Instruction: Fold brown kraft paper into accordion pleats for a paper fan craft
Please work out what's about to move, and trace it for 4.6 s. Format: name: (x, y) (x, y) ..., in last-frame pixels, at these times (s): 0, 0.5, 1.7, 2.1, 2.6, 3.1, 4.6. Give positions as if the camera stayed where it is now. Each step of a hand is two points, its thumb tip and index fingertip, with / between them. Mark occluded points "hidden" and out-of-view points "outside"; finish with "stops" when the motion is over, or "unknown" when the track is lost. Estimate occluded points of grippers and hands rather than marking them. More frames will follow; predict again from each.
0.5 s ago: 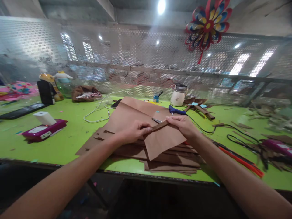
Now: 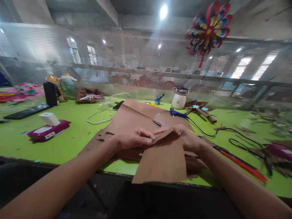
small brown kraft paper sheet: (162, 158) (152, 145) (154, 149) stops
left hand: (153, 143)/(153, 146) (151, 128)/(154, 128) (153, 139)/(153, 138) (153, 139)/(154, 139) (146, 137)/(150, 141) (147, 141)/(149, 144) (154, 138)/(155, 141)
right hand: (166, 145)/(156, 136) (164, 139)/(159, 138) (157, 139)/(155, 140) (158, 140)/(158, 142) (165, 141)/(163, 142) (168, 144)/(167, 144) (160, 139)/(154, 128)

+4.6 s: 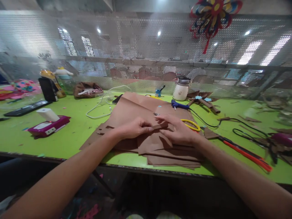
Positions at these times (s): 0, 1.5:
small brown kraft paper sheet: (154, 141) (164, 129)
left hand: (155, 130)/(156, 133) (152, 124)/(149, 130)
right hand: (161, 131)/(155, 121) (170, 116)/(169, 117)

